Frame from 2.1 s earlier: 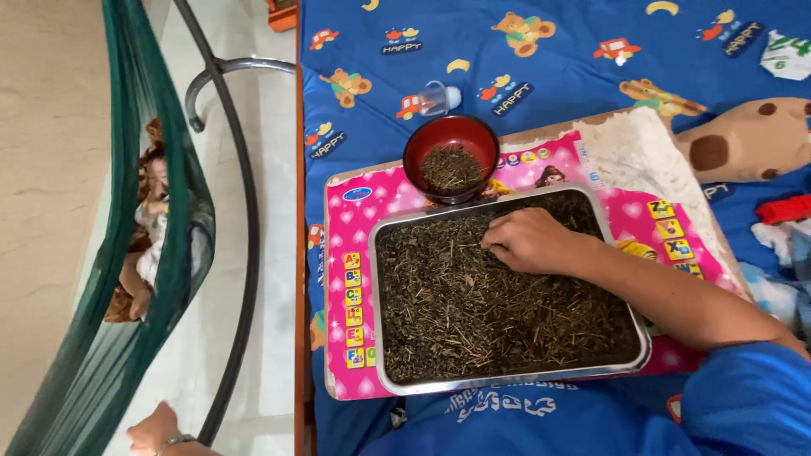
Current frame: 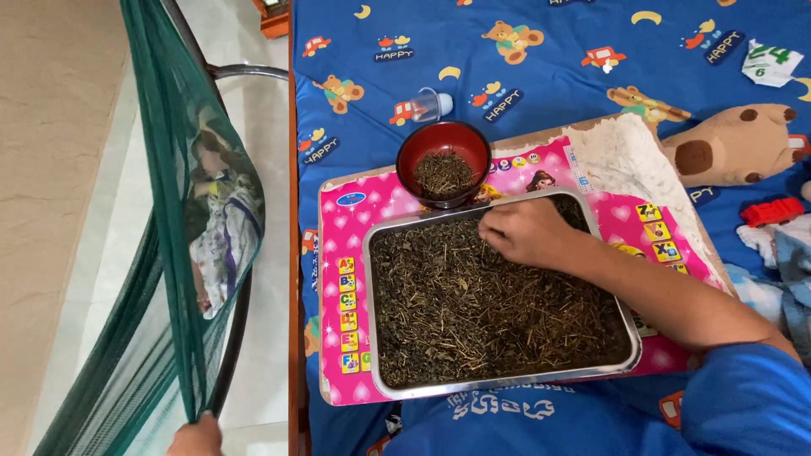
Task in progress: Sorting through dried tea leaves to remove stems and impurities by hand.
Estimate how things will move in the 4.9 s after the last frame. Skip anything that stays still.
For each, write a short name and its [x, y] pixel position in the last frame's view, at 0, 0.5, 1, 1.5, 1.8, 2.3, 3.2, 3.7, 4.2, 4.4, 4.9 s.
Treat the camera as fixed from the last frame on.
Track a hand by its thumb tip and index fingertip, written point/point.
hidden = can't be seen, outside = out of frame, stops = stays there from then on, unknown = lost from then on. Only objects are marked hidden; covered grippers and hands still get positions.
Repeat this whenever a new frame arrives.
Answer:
green mesh hammock: [200, 228] [140, 247] [153, 247] [197, 240] [169, 244] [117, 243] [187, 249] stops
left hand: [205, 413]/[197, 440] [197, 410]/[190, 419] [189, 403]/[186, 429] [222, 398]/[198, 419] [220, 401]/[190, 418] [194, 411]/[186, 414] [259, 308]/[235, 297] [454, 279]/[438, 256] [467, 235]/[460, 236] [467, 226]/[456, 238] [448, 206]/[450, 215]
right hand: [485, 230]/[482, 235] [451, 161]/[440, 152] [487, 273]/[479, 255] [484, 277]/[481, 259] [489, 268]/[499, 268] [486, 264]/[474, 256] [477, 253]/[479, 256] [462, 248]/[452, 235] [476, 230]/[467, 201] [478, 226]/[467, 191] [485, 213]/[469, 187]

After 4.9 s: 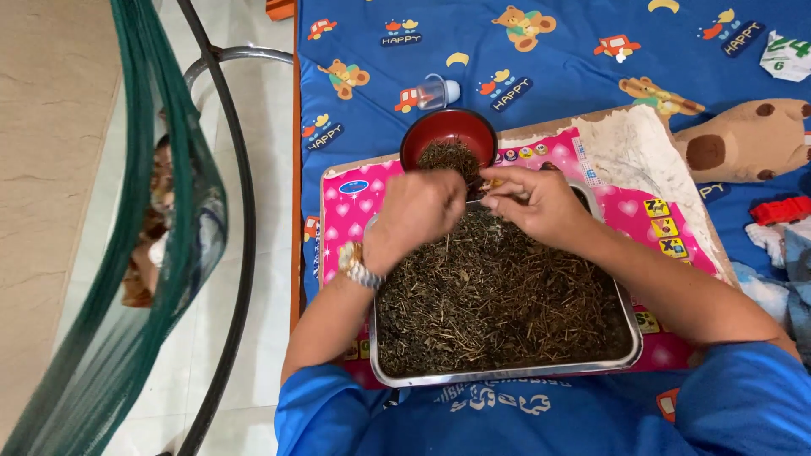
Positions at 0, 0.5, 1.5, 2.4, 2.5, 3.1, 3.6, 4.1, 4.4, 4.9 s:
left hand: [455, 194]/[457, 202] [442, 200]/[449, 205] [449, 251]/[453, 247] [453, 196]/[442, 201] [464, 218]/[452, 225] [464, 271]/[453, 266] [453, 255]/[454, 253] [459, 259]/[461, 245] [461, 261]/[458, 246] [443, 250]/[439, 251]
right hand: [493, 201]/[477, 174] [483, 256]/[480, 247] [489, 238]/[491, 236] [483, 261]/[478, 209] [493, 253]/[496, 212] [493, 261]/[495, 251] [491, 239]/[493, 236] [491, 245]/[498, 239] [498, 248]/[505, 246] [501, 248]/[506, 248]

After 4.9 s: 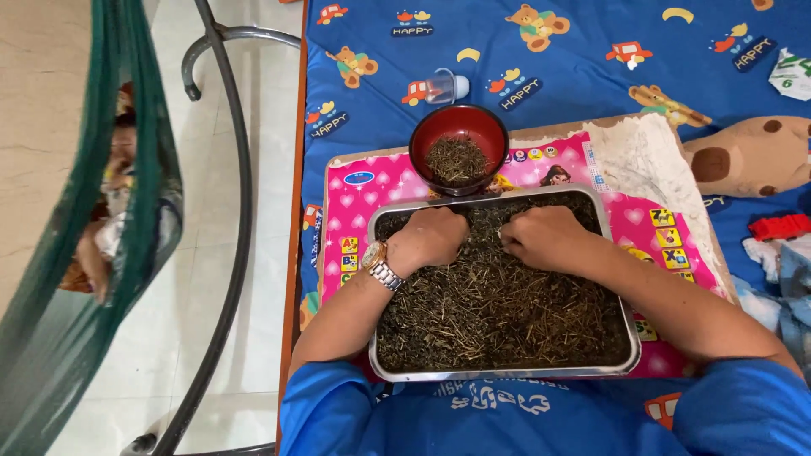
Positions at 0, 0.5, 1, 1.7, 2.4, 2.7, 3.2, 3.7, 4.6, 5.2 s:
left hand: [449, 248]/[444, 249] [460, 260]/[451, 254] [464, 264]/[463, 260] [449, 250]/[452, 248] [464, 268]/[456, 262] [471, 273]/[463, 263] [472, 273]/[467, 267] [473, 265]/[468, 259] [486, 239]/[495, 231] [440, 227]/[455, 227]
right hand: [507, 250]/[512, 250] [505, 251]/[511, 250] [505, 253]/[508, 252] [500, 228]/[499, 226] [505, 251]/[509, 249] [504, 257]/[509, 251] [506, 254]/[509, 250] [512, 260]/[512, 258] [493, 238]/[495, 243] [504, 246]/[502, 241]

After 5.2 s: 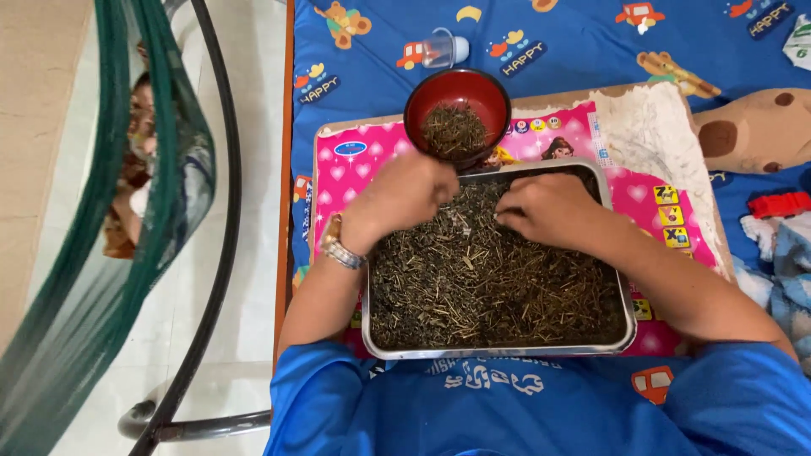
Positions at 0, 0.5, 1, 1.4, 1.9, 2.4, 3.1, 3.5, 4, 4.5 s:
left hand: [436, 201]/[452, 201] [459, 249]/[460, 246] [469, 224]/[462, 229] [451, 209]/[456, 212] [438, 203]/[445, 197] [448, 237]/[442, 230] [449, 163]/[454, 162] [447, 202]/[453, 200] [447, 238]/[445, 233] [437, 243]/[426, 238]
right hand: [502, 222]/[500, 216] [498, 229]/[501, 229] [477, 230]/[477, 217] [488, 227]/[492, 226] [499, 180]/[494, 186] [481, 223]/[478, 213] [500, 224]/[509, 221] [501, 230]/[510, 230] [501, 178]/[509, 188] [490, 201]/[489, 193]

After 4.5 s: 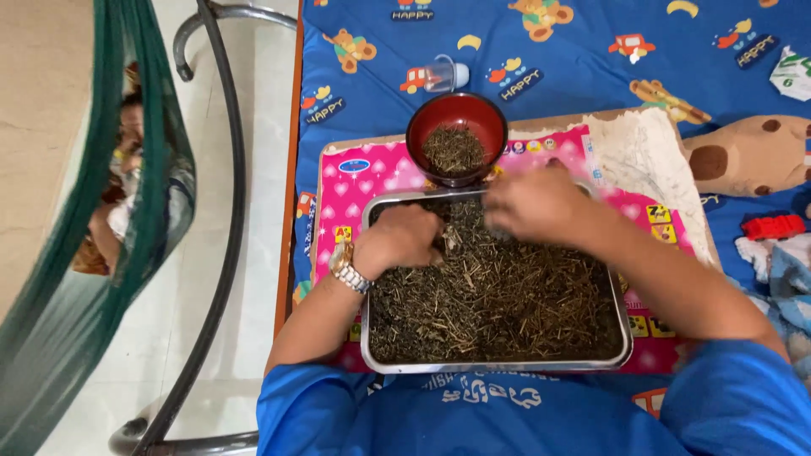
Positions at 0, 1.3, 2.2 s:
left hand: [437, 261]/[426, 257] [433, 274]/[433, 270] [153, 241]/[110, 244]
right hand: [488, 221]/[487, 213] [485, 259]/[490, 254] [485, 242]/[501, 242]

